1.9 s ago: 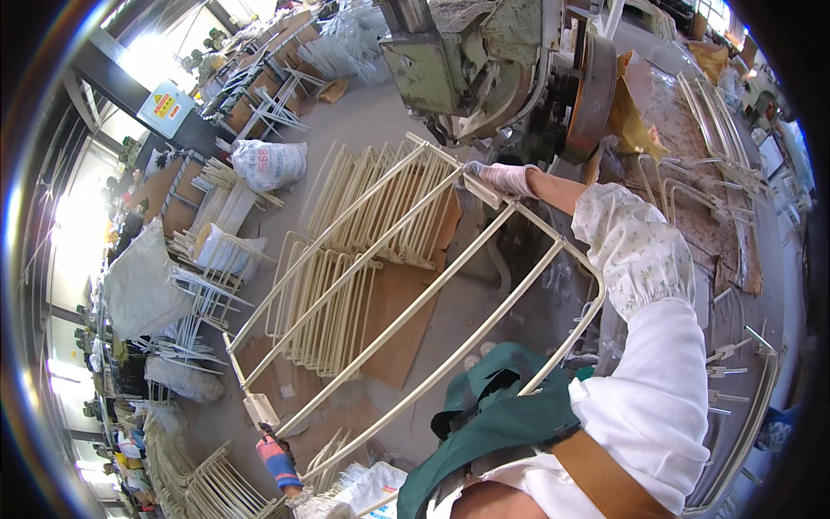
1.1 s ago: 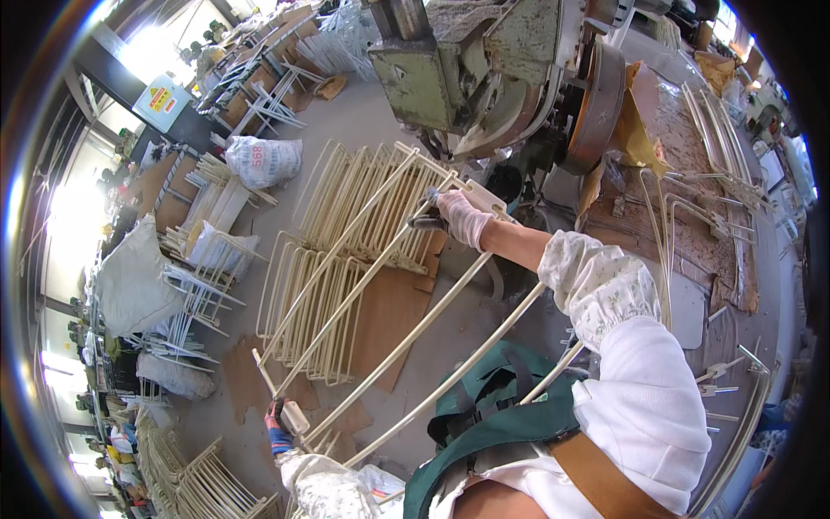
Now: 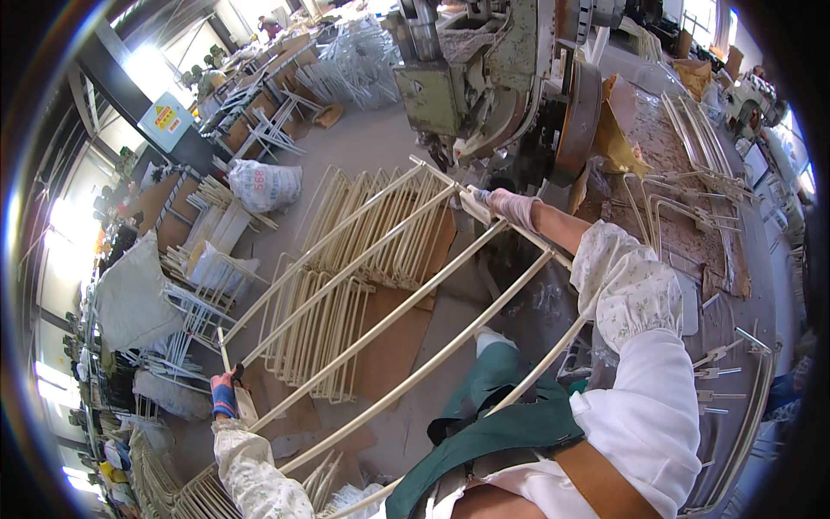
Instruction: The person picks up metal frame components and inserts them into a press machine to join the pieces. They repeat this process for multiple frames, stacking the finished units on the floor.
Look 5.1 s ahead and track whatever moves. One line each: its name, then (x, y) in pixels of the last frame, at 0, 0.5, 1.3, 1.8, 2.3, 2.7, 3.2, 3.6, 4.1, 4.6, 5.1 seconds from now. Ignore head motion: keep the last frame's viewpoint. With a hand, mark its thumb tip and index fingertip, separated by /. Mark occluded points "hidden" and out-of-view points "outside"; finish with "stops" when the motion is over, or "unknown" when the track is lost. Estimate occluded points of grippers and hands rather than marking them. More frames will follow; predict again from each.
cream metal rack frame with crossbars: (389, 318) (383, 318) (403, 362) (416, 361) (417, 363) (418, 368) (414, 367) (418, 365) (420, 336) (416, 336) (412, 340)
left hand: (233, 363)/(234, 376) (236, 356)/(236, 370) (224, 378)/(236, 390) (228, 368)/(240, 386) (243, 383)/(252, 399) (263, 381)/(270, 385) (245, 358)/(247, 371) (244, 352)/(240, 367) (251, 319)/(242, 333) (235, 325)/(224, 337) (231, 326)/(223, 337)
right hand: (476, 189)/(478, 202) (476, 192)/(475, 206) (453, 183)/(461, 212) (467, 186)/(472, 204) (454, 197)/(461, 194) (437, 188)/(427, 192) (435, 192)/(431, 196) (447, 196)/(443, 202) (492, 205)/(502, 220) (479, 206)/(491, 222) (484, 206)/(491, 222)

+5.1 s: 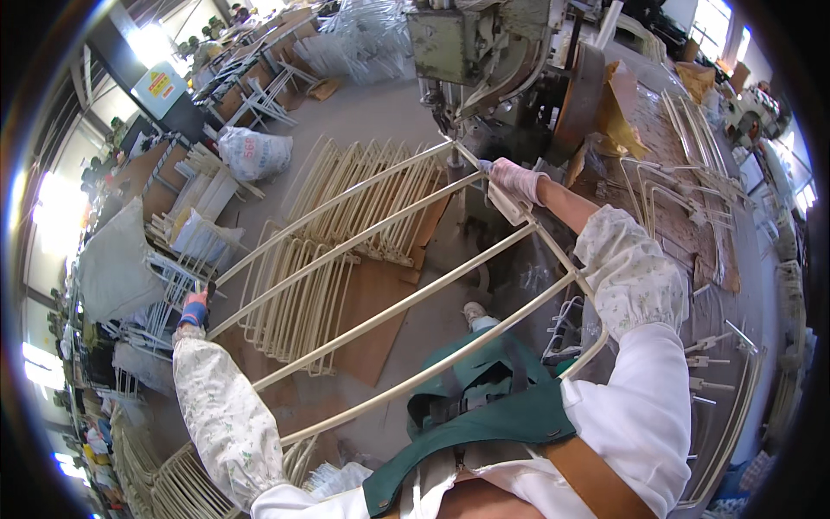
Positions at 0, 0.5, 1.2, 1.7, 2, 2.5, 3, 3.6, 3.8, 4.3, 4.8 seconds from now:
cream metal rack frame with crossbars: (399, 306) (399, 330) (412, 344) (356, 293) (344, 290) (346, 301) (341, 293) (331, 286) (338, 296) stops
left hand: (212, 287)/(203, 299) (227, 305)/(200, 305) (352, 394)/(341, 391) (339, 367)/(341, 371) (336, 367)/(337, 371) (337, 354)/(333, 351) (332, 341)/(323, 332) (306, 340)/(307, 330) (308, 336)/(308, 328) (346, 320)/(346, 311) (428, 297)/(425, 293)
right hand: (483, 167)/(489, 184) (465, 187)/(466, 201) (503, 271)/(472, 292) (367, 304)/(373, 307) (346, 302)/(356, 304) (353, 327)/(355, 334) (348, 320)/(350, 327) (351, 313)/(352, 320) (402, 324)/(401, 331) (438, 464)/(434, 463) (601, 366)/(604, 366)

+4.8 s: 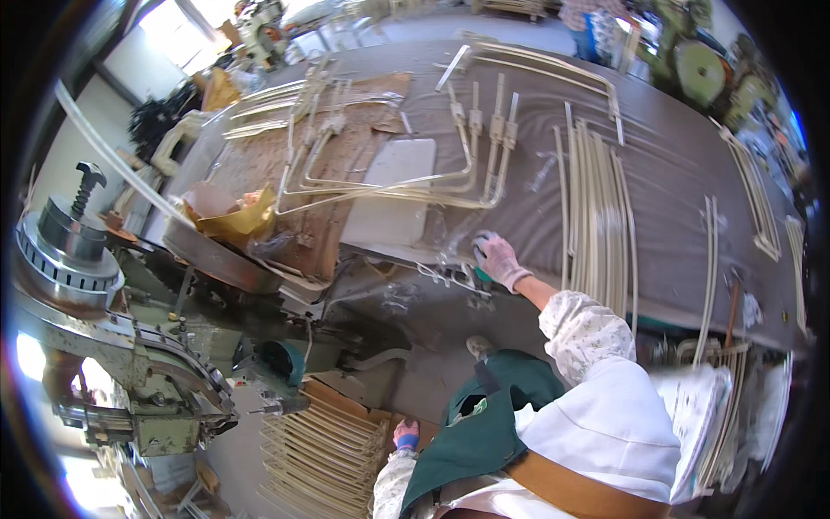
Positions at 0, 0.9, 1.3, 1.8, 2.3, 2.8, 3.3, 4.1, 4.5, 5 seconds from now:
U-shaped cream metal tube with brackets: (383, 193) (378, 163) (433, 199) (498, 233) (480, 229) (502, 394) (573, 366) (552, 347) (570, 368) (521, 266)
left hand: (417, 421)/(412, 422) (406, 327)/(396, 324) (309, 252)/(335, 249) (321, 261)/(304, 257) (309, 343)/(294, 336) (255, 513)/(257, 496) (297, 443)/(283, 436) (282, 424)/(271, 420) (329, 379)/(337, 378) (318, 245)/(327, 253)
right hand: (477, 251)/(477, 247) (472, 118)/(475, 119) (510, 101)/(508, 98) (602, 117)/(606, 114) (642, 125)/(643, 129) (517, 96)/(502, 96) (479, 97)/(484, 100) (440, 85)/(447, 91) (493, 74)/(495, 75) (495, 70)/(496, 54)

